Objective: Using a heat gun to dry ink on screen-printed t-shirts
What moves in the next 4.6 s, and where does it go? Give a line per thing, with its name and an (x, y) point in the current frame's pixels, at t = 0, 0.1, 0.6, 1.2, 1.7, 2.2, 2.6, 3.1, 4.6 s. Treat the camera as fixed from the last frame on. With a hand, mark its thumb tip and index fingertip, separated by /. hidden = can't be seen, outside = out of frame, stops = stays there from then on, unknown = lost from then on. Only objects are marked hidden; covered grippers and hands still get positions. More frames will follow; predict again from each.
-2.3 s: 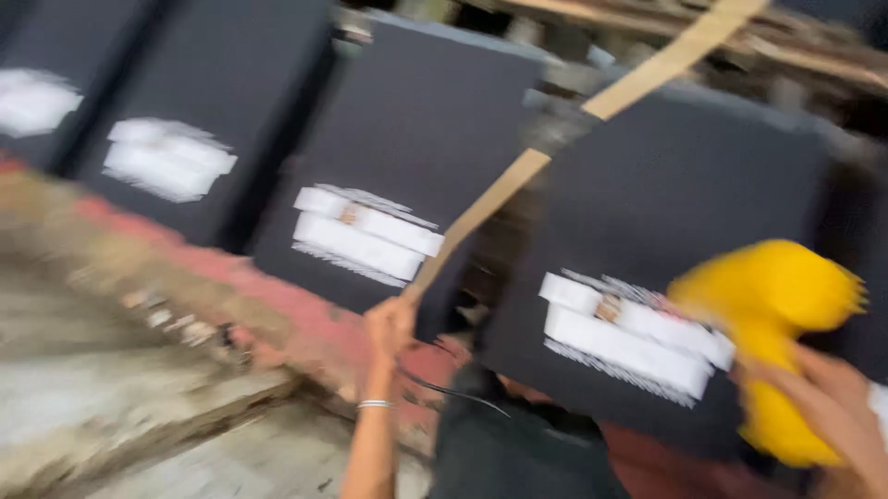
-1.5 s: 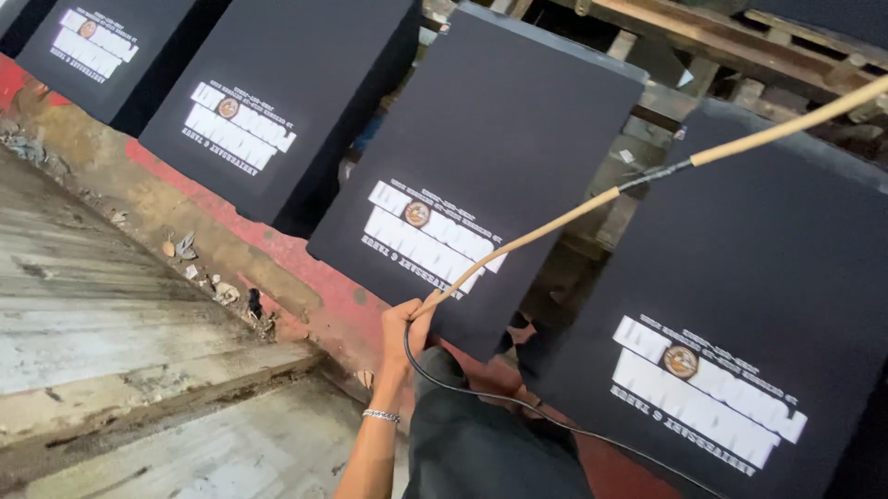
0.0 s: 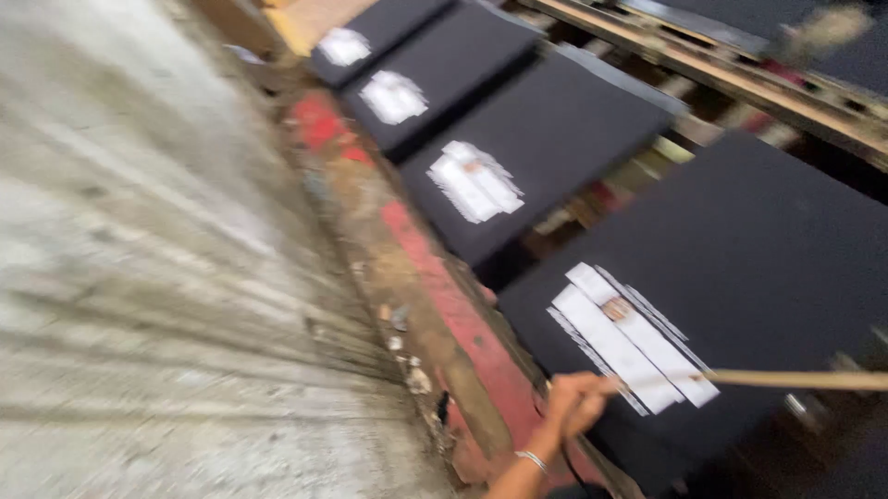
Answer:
beige power cable with black tape: (777, 378) (828, 369) (706, 291) (716, 303) (710, 300) (704, 286) (701, 284) (701, 279) (689, 273)
left hand: (599, 392)/(617, 389) (583, 387)/(603, 384) (559, 345)/(555, 375) (557, 352)/(548, 370) (561, 344)/(549, 370) (560, 344)/(548, 369) (559, 344)/(547, 369) (559, 342)/(545, 367) (550, 347)/(543, 363)

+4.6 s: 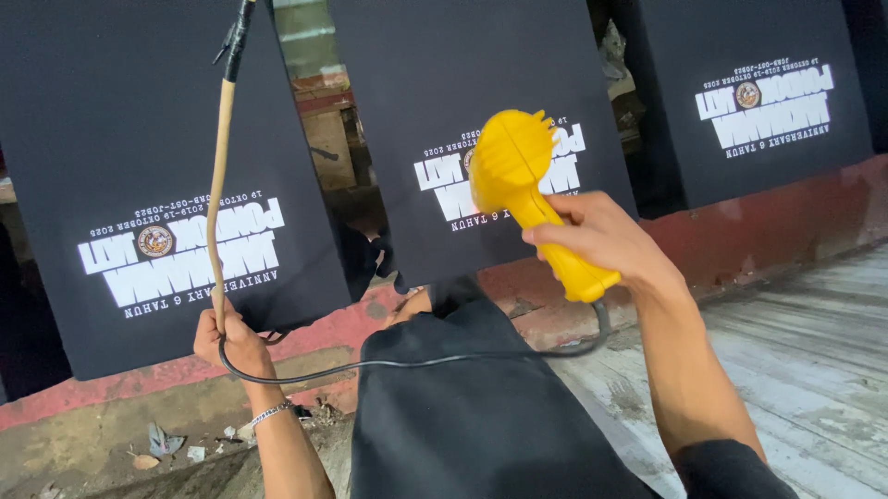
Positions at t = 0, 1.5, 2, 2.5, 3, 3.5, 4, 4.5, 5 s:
yellow heat gun: (530, 197) (552, 186) (565, 192) (573, 165) (589, 199) (589, 174) (606, 165) (627, 196) (629, 179)
beige power cable with black tape: (223, 125) hidden (203, 131) (211, 132) (215, 130) (216, 126) (217, 130) (270, 116) (258, 118)
right hand: (521, 237)/(520, 220) (543, 230)/(541, 217) (563, 228)/(563, 234) (565, 199)/(560, 199) (585, 233)/(575, 232) (580, 208)/(577, 213) (599, 200)/(594, 204) (628, 229)/(623, 236) (629, 213)/(615, 192)

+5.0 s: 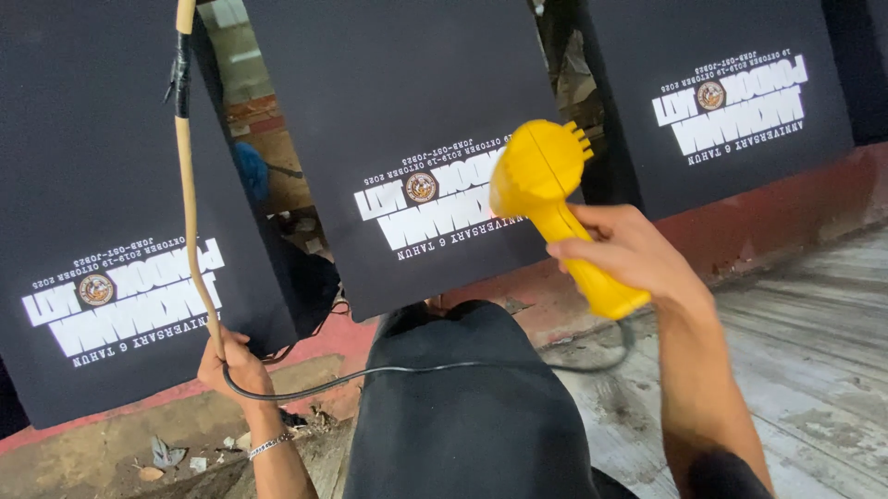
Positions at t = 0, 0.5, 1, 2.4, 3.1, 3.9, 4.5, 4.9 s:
yellow heat gun: (555, 211) (580, 209) (587, 195) (429, 272) (576, 232) (423, 209) (406, 208) (382, 211)
beige power cable with black tape: (186, 155) (171, 153) (167, 152) (187, 169) (181, 159) (204, 153) stops
right hand: (550, 250)/(546, 221) (573, 247)/(571, 217) (580, 234)/(579, 210) (431, 315)/(428, 280) (569, 268)/(565, 245) (425, 245)/(427, 230) (410, 245)/(413, 223) (386, 249)/(388, 226)

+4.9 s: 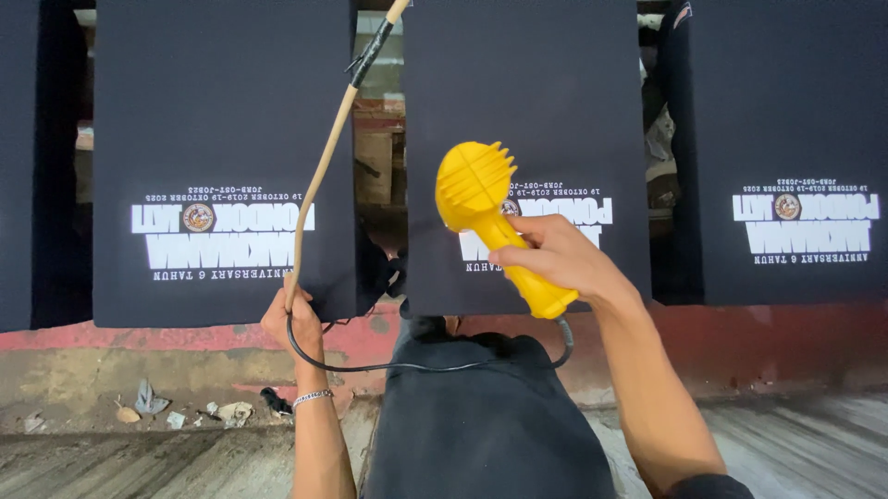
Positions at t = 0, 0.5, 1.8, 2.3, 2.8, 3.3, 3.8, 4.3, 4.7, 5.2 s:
yellow heat gun: (493, 222) (519, 217) (477, 193) (506, 194) (559, 186) (503, 184) (534, 184) (629, 187) (684, 189) (565, 184)
beige power cable with black tape: (337, 128) (339, 127) (336, 128) (336, 125) (337, 124) (334, 131) (330, 132) stops
right hand: (492, 255)/(488, 237) (517, 249)/(515, 228) (475, 226)/(476, 214) (504, 223)/(502, 210) (552, 217)/(549, 209) (501, 216)/(500, 220) (531, 215)/(527, 217) (620, 215)/(613, 222) (672, 215)/(660, 217) (562, 217)/(555, 222)

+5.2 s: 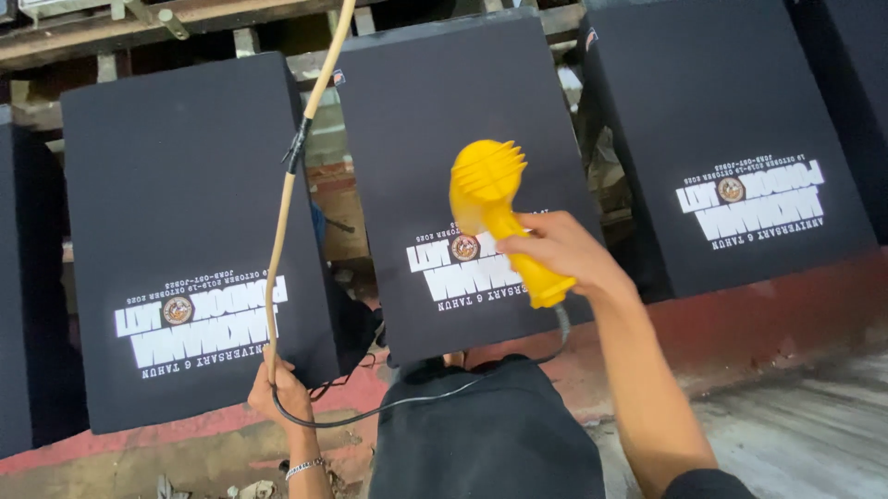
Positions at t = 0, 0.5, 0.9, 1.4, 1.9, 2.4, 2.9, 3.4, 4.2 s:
yellow heat gun: (499, 215) (509, 207) (574, 193) (432, 227) (553, 216) (522, 231) (532, 254) (523, 246) (546, 228)
right hand: (501, 246)/(501, 250) (507, 235)/(506, 241) (568, 222)/(567, 227) (438, 255)/(440, 256) (551, 245)/(551, 253) (521, 264)/(521, 267) (534, 286)/(535, 292) (526, 276)/(525, 278) (544, 260)/(548, 268)

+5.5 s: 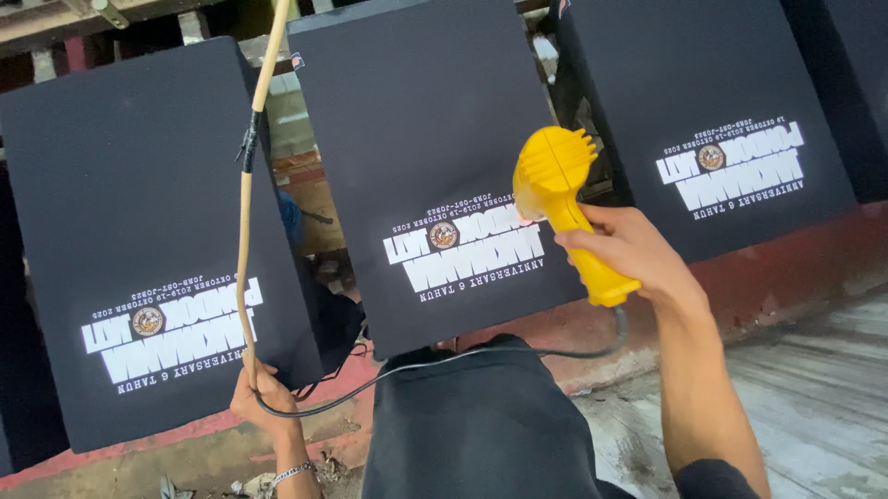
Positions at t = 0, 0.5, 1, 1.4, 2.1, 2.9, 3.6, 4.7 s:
yellow heat gun: (562, 205) (567, 222) (565, 199) (571, 191) (594, 208) (590, 256) (631, 220) outside
beige power cable with black tape: (246, 205) (238, 208) (230, 210) (232, 210) (231, 208) (236, 207) (143, 270) outside
right hand: (559, 238)/(557, 237) (560, 245)/(560, 233) (561, 232)/(556, 234) (570, 224)/(566, 226) (595, 239)/(588, 239) (597, 292)/(587, 288) (649, 281)/(604, 242) outside/(21, 396)

